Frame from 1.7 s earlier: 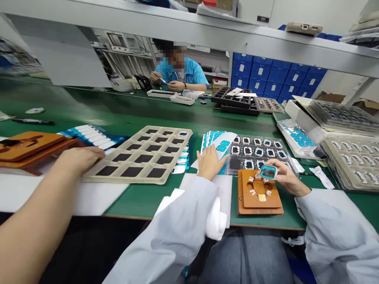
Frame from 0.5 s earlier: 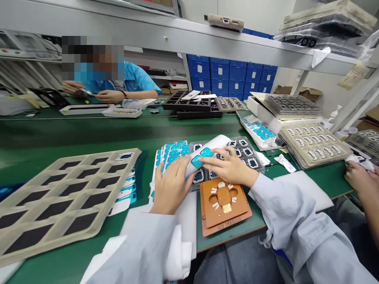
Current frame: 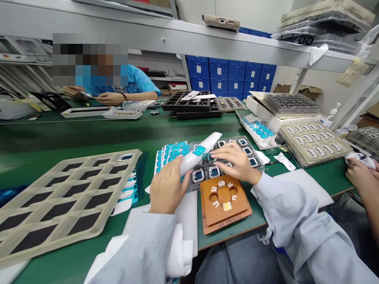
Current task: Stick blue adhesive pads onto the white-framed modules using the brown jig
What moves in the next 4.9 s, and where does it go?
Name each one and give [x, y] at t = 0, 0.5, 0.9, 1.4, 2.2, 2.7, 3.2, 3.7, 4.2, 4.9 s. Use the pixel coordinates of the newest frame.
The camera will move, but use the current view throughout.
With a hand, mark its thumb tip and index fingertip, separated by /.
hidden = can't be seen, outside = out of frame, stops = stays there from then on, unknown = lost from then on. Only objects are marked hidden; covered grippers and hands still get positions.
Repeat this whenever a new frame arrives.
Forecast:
white-framed module: [212, 158] [212, 158] [212, 158] [212, 158] [212, 158] [212, 158] [212, 156] [229, 176] [230, 180] [230, 181]
white backing sheet: [192, 158] [177, 166] [173, 168] [170, 178] stops
blue adhesive pad: [207, 158] [232, 157] [239, 147] [224, 176] [224, 197] stops
blue adhesive pad: [199, 151] [183, 158] stops
left hand: [189, 169]/[182, 157] [183, 174]/[172, 173] [187, 171]/[186, 166] [203, 179]/[204, 182] [218, 208]/[218, 201] [222, 222]/[228, 199] [215, 227]/[227, 198] [214, 226]/[226, 197] stops
right hand: [216, 162]/[211, 161] [232, 156]/[233, 151] [240, 152]/[242, 147] [225, 177]/[229, 173] [220, 190]/[222, 191] [225, 163]/[223, 162] [209, 163]/[204, 157] [236, 185]/[230, 178] [232, 192]/[231, 178] [234, 187]/[231, 181]

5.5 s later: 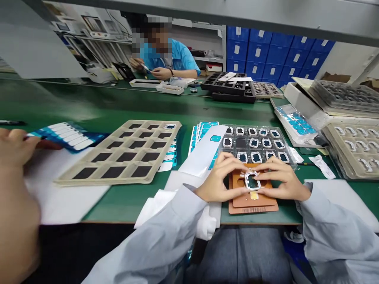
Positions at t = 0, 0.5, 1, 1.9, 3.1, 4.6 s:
white-framed module: [252, 181] [252, 180] [259, 177] [241, 142] stops
white backing sheet: [204, 150] [204, 150] [204, 150] [222, 139] [225, 139] [193, 148]
blue adhesive pad: [252, 182] [252, 182] [259, 176] hidden hidden hidden
blue adhesive pad: [216, 139] [216, 139] [216, 139] [227, 134] [236, 140] [245, 176]
left hand: [250, 191]/[248, 174] [252, 194]/[247, 178] [244, 170]/[245, 152] [219, 145]/[218, 136] [226, 151]/[228, 141] [238, 177]/[239, 178]
right hand: [258, 188]/[255, 180] [257, 190]/[256, 184] [260, 190]/[261, 168] [243, 140]/[240, 133] [250, 148]/[242, 152] [247, 180]/[247, 177]

